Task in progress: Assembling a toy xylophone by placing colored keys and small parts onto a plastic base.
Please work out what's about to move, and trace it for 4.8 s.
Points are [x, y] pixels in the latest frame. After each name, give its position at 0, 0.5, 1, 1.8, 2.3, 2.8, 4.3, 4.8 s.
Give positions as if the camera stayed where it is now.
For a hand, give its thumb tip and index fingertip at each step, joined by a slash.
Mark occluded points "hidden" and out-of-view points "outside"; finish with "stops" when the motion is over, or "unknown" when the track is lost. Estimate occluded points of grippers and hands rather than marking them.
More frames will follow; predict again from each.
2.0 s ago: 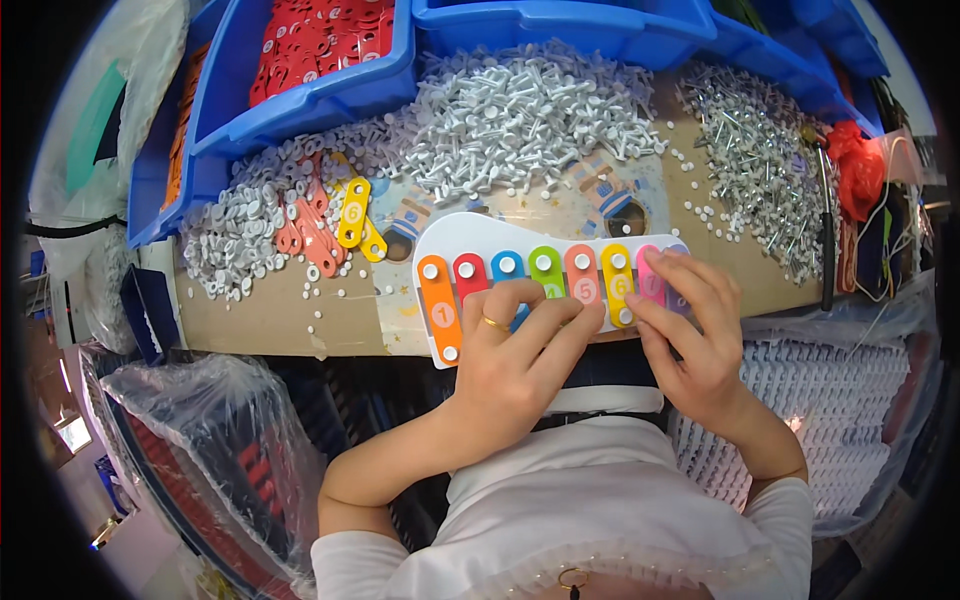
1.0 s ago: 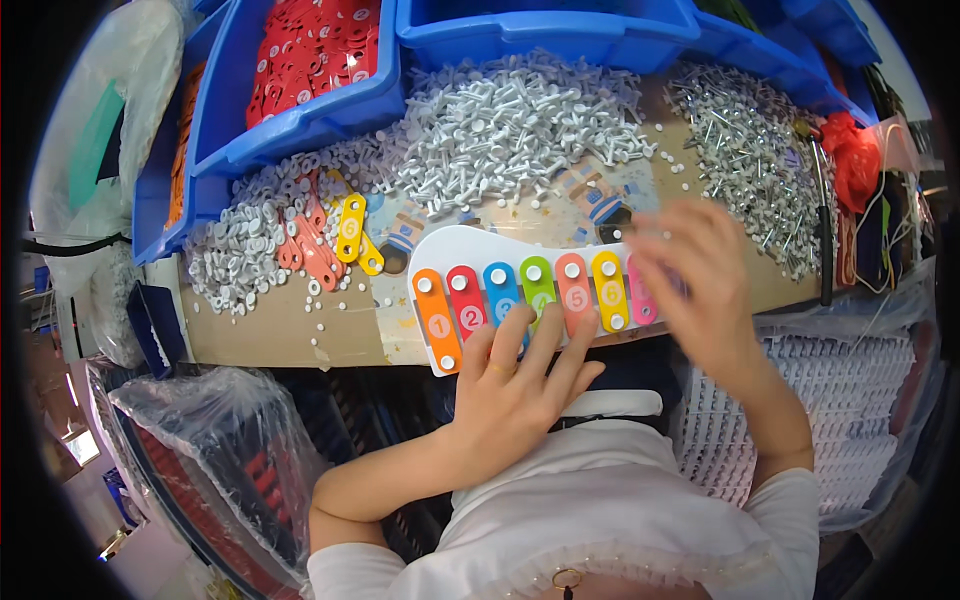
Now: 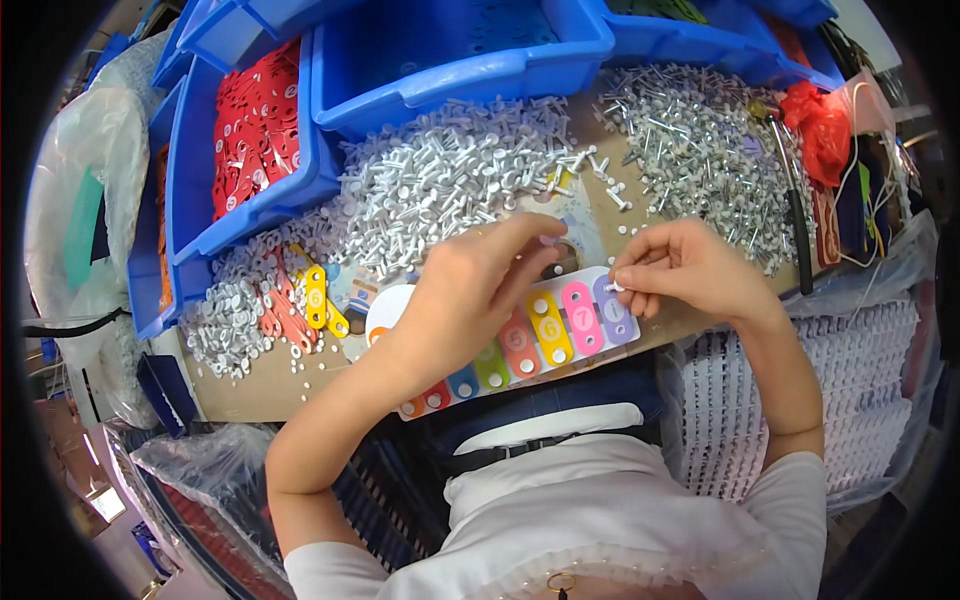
white toy xylophone base with colored keys: [506, 343] [506, 343] [506, 343] [506, 343] [506, 343] [506, 343] [492, 330] [492, 327]
white plastic pin: [555, 240] [579, 300] stops
white plastic pin: hidden hidden [623, 187] [627, 327] [625, 330] stops
white plastic pin: [495, 379] [495, 379] [495, 379] hidden hidden hidden [509, 376] [515, 373]
left hand: [545, 267]/[558, 248] [570, 308]/[581, 282] [570, 249]/[573, 234] [578, 358]/[583, 347] [576, 358]/[582, 348] [579, 343]/[586, 328] [511, 392]/[475, 300] [520, 384]/[484, 296]
right hand: [618, 279]/[613, 280] [610, 272]/[620, 270] [631, 197]/[642, 193] [635, 336]/[638, 325] [632, 346]/[629, 337] [616, 364]/[603, 357] [542, 379]/[521, 360] [543, 370]/[523, 363]

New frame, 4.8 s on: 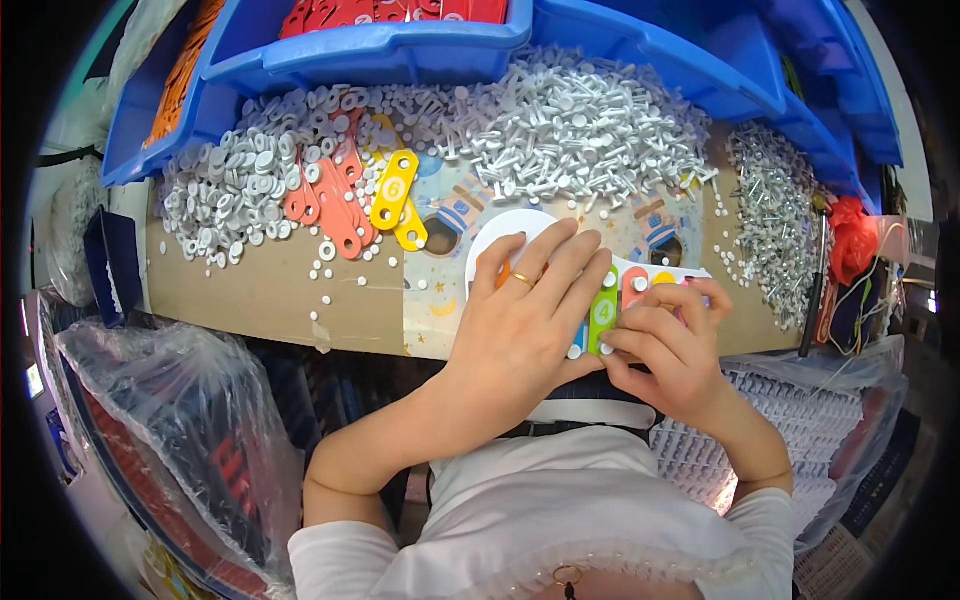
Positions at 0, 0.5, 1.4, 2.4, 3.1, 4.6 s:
green xylophone key: hidden hidden hidden hidden [822, 98] [587, 315]
left hand: [595, 359]/[606, 261] [587, 360]/[602, 263] [610, 367]/[632, 259] [587, 256]/[620, 209] [544, 254]/[573, 217] [636, 212]/[632, 199]
right hand: [612, 352]/[611, 340] [631, 295]/[634, 277] [637, 302]/[639, 253] [843, 177]/[844, 170] [829, 107]/[825, 102] [656, 215]/[660, 199]

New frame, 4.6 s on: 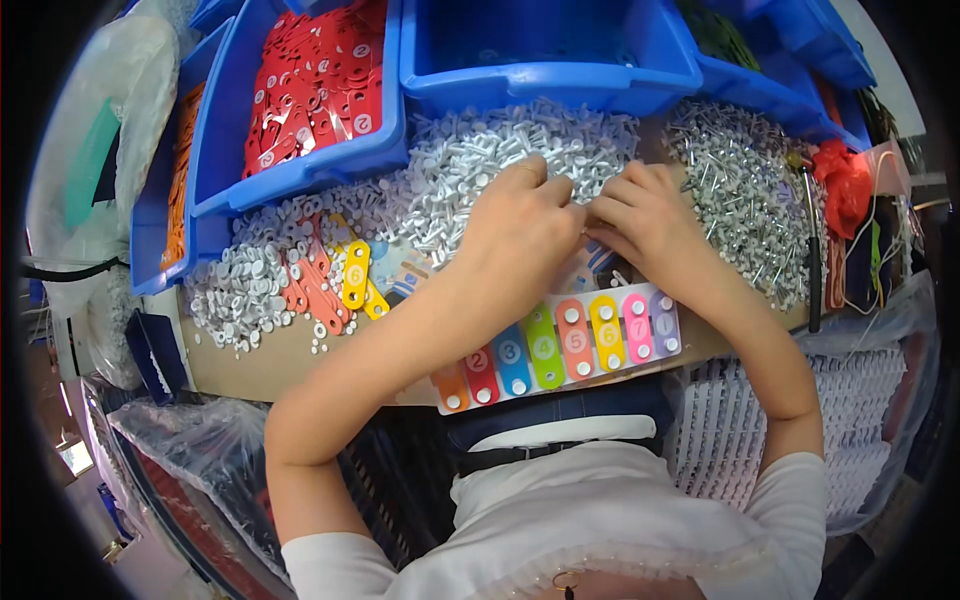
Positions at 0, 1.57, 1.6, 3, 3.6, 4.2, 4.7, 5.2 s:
small mallet with black handle: [814, 244] [814, 244] [814, 244] [738, 342] [691, 364] [625, 358] [579, 355] [579, 423]
left hand: [573, 239]/[565, 229] [545, 397]/[556, 375] [544, 399]/[556, 376] [435, 309]/[433, 295] [449, 308]/[443, 283] [463, 319]/[455, 290] [466, 331]/[455, 289] [518, 413]/[485, 289]
right hand: [601, 234]/[599, 218] [564, 330]/[557, 314] [565, 332]/[557, 315] [739, 337]/[726, 327] [676, 371]/[678, 353] [608, 375]/[616, 354] [572, 370]/[575, 363] [592, 435]/[531, 416]

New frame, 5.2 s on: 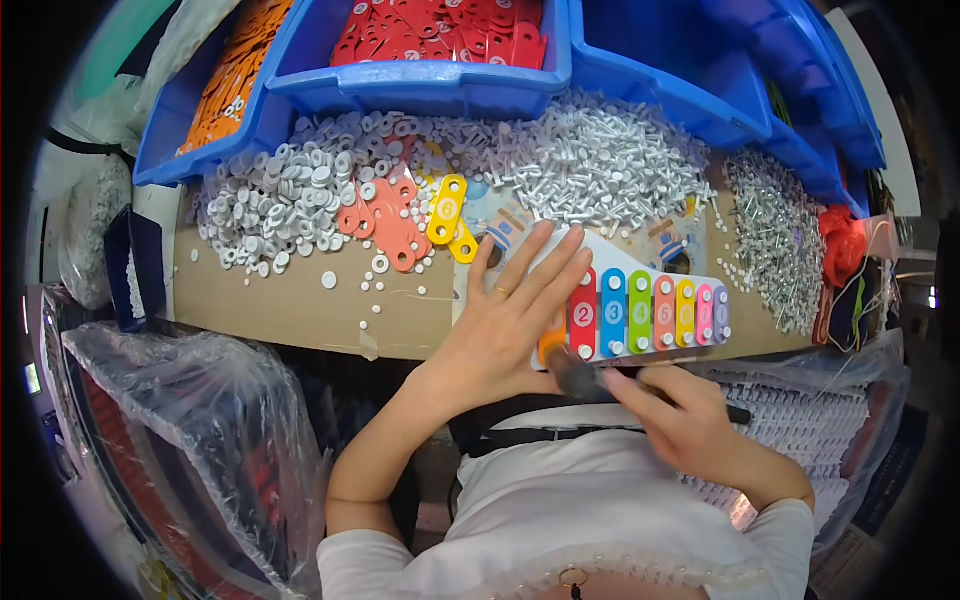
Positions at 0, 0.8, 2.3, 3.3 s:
white toy xylophone base with colored keys: [636, 304] [643, 305] [628, 306] [538, 381]
small mallet with black handle: [645, 394] [695, 414] [793, 346] hidden
left hand: [571, 388]/[585, 253] [600, 357]/[633, 260] [578, 366]/[602, 257] [501, 477]/[407, 453]
right hand: [647, 410]/[613, 381] [670, 417]/[665, 385] [786, 344]/[794, 321] [597, 406]/[570, 335]

